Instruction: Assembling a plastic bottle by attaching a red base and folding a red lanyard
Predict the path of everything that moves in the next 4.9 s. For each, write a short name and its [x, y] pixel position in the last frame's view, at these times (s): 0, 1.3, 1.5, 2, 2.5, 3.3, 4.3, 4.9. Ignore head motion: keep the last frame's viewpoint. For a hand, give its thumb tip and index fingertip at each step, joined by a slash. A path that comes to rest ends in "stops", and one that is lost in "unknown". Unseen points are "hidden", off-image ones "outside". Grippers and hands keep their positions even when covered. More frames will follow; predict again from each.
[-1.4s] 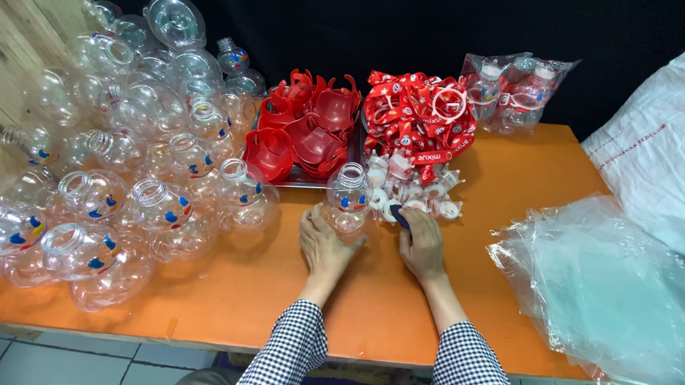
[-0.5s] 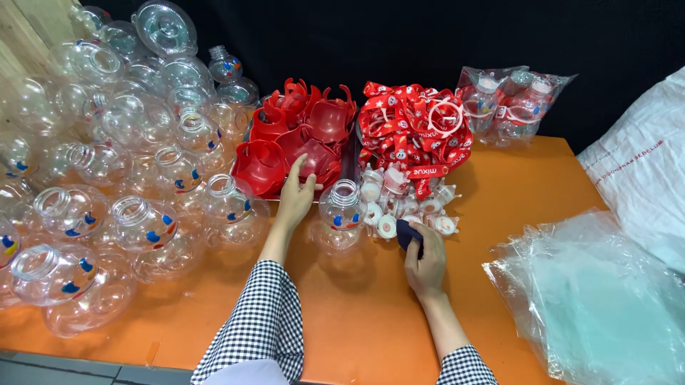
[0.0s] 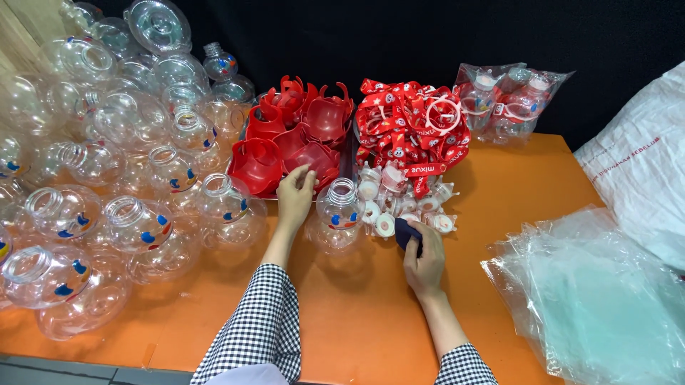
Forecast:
red plastic cape-shaped base: [309, 160] [310, 264] [340, 281] [357, 289] [379, 273] [358, 281] [379, 278] [360, 287]
dark blue wiping cloth: [407, 233] [413, 242] [417, 245] [356, 318] [374, 297] [353, 314] [366, 304] [351, 315]
left hand: [312, 172]/[312, 165] [282, 297]/[287, 291] [315, 301]/[316, 298] [333, 299]/[333, 296] [352, 314]/[325, 268] [327, 300]/[325, 272] [346, 318]/[343, 280] [357, 328]/[338, 276]
right hand: [417, 235]/[409, 224] [423, 244]/[419, 230] [430, 245]/[426, 232] [363, 336]/[351, 312] [386, 312]/[370, 293] [359, 324]/[344, 306] [370, 311]/[362, 294] [368, 332]/[346, 312]

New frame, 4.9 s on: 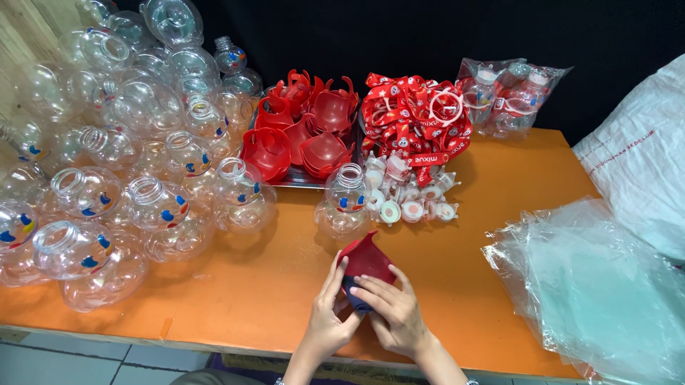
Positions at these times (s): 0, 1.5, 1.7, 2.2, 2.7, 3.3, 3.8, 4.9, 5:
dark blue wiping cloth: [358, 293] [365, 287] [369, 281] [363, 285] [360, 286] [363, 282] [356, 287] [363, 289] [362, 290]
left hand: [362, 306]/[345, 257] [359, 303]/[337, 257] [356, 302]/[334, 256] [358, 303]/[338, 258] [356, 301]/[336, 257] [356, 300]/[337, 257] [352, 295]/[345, 260] [338, 288]/[343, 283] [335, 285]/[342, 276]
right hand: [373, 309]/[353, 289] [370, 313]/[354, 295] [366, 302]/[356, 274] [361, 314]/[351, 286] [361, 310]/[350, 284] [362, 300]/[359, 267] [363, 304]/[349, 282] [370, 303]/[355, 286] [369, 305]/[356, 287]

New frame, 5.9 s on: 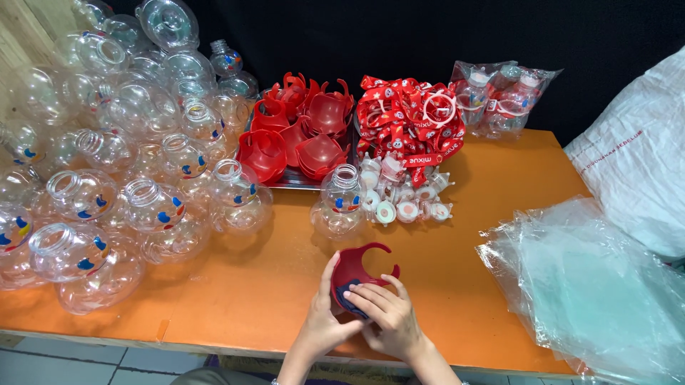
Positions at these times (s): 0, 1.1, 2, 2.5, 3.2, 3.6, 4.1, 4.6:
red plastic cape-shaped base: [356, 277] [351, 274] [343, 272] [344, 274] [358, 280] stops
dark blue wiping cloth: [352, 295] [354, 285] [371, 274] [374, 279] [351, 296] [354, 267] [346, 275] [339, 284]
left hand: [366, 319]/[339, 254] [366, 310]/[330, 254] [360, 302]/[324, 254] [360, 305]/[325, 254] [366, 318]/[343, 257] [362, 313]/[344, 254] [354, 315]/[339, 253] [351, 317]/[337, 255]
right hand: [366, 314]/[347, 295] [359, 306]/[345, 287] [386, 289]/[364, 263] [389, 295]/[374, 264] [367, 315]/[351, 296] [351, 313]/[347, 265] [351, 316]/[340, 275] [346, 318]/[333, 283]

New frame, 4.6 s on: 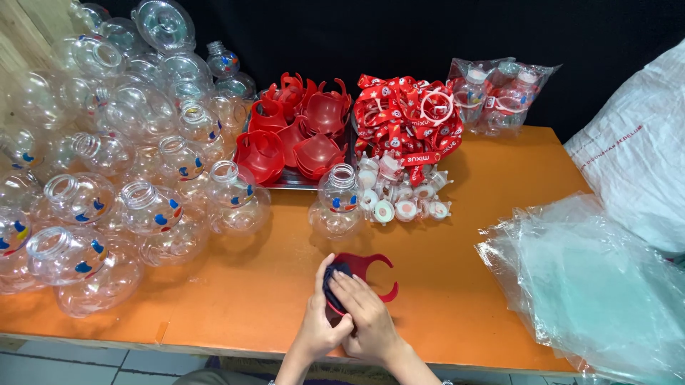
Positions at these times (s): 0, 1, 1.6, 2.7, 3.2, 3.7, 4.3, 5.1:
dark blue wiping cloth: [336, 283] [343, 281] [345, 282] [346, 284] [348, 290] [377, 270] [367, 287] [344, 302]
left hand: [349, 316]/[334, 255] [358, 316]/[338, 256] [362, 313]/[337, 256] [365, 313]/[338, 257] [362, 315]/[341, 257] [368, 318]/[346, 260] [359, 311]/[348, 264] [369, 314]/[344, 258]
right hand: [343, 318]/[330, 282] [348, 315]/[338, 273] [354, 317]/[338, 279] [358, 306]/[344, 272] [359, 296]/[344, 286] [387, 281]/[374, 258] [364, 299]/[353, 276] [360, 312]/[338, 293]

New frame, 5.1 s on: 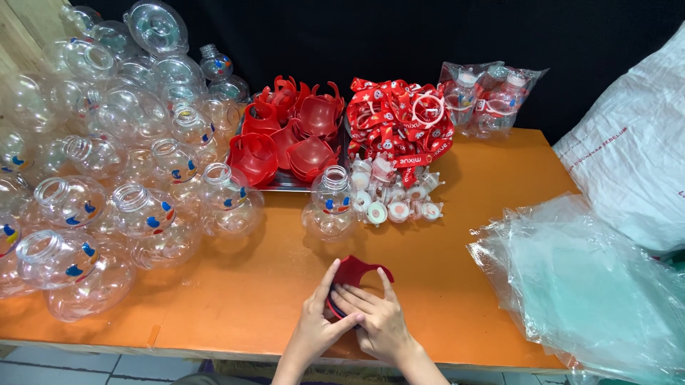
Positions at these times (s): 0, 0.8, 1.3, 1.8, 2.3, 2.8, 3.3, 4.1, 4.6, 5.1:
red plastic cape-shaped base: [351, 283] [340, 279] [366, 277] [352, 276] [351, 273] [347, 271] [345, 278] [339, 273] [335, 269] [333, 266]
dark blue wiping cloth: [338, 304] [335, 294] [399, 303] [386, 300] [390, 280] [372, 261] [357, 264] [362, 261] [363, 258] [347, 267]
left hand: [363, 315]/[339, 260] [354, 304]/[325, 257] [349, 301]/[331, 257] [333, 296]/[318, 258] [340, 300]/[325, 263] [338, 297]/[324, 260] [340, 303]/[337, 271] [328, 296]/[315, 262] [319, 292]/[309, 256] [316, 289]/[310, 256]
right hand: [355, 313]/[332, 294] [337, 324]/[335, 284] [376, 302]/[370, 295] [371, 299]/[364, 287] [393, 294]/[396, 268] [374, 273]/[368, 247] [365, 282]/[353, 254] [368, 277]/[358, 250] [365, 277]/[359, 247] [353, 292]/[340, 270]

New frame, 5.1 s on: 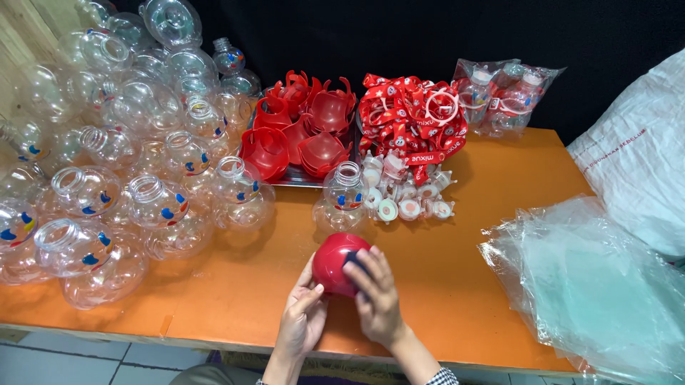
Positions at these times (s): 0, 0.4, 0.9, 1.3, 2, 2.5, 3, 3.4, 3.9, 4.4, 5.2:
dark blue wiping cloth: [356, 265] [343, 276] [374, 258] [367, 250] [371, 259] [371, 260] [359, 264] [340, 279] [352, 269] [353, 280] [375, 276]
left hand: [324, 287]/[318, 253] [330, 289]/[318, 255] [336, 294]/[322, 257] [340, 298]/[325, 263] [342, 299]/[330, 264] [336, 296]/[325, 261] [331, 295]/[315, 260] [327, 293]/[317, 259] [325, 289]/[316, 257] [314, 284]/[312, 259] [337, 294]/[318, 260]
right hand: [362, 290]/[349, 268] [348, 316]/[332, 286] [374, 277]/[372, 248] [372, 277]/[366, 250] [372, 280]/[367, 251] [370, 283]/[365, 254] [358, 290]/[351, 264] [336, 316]/[319, 292] [350, 301]/[336, 277] [357, 308]/[340, 287] [388, 305]/[379, 280]

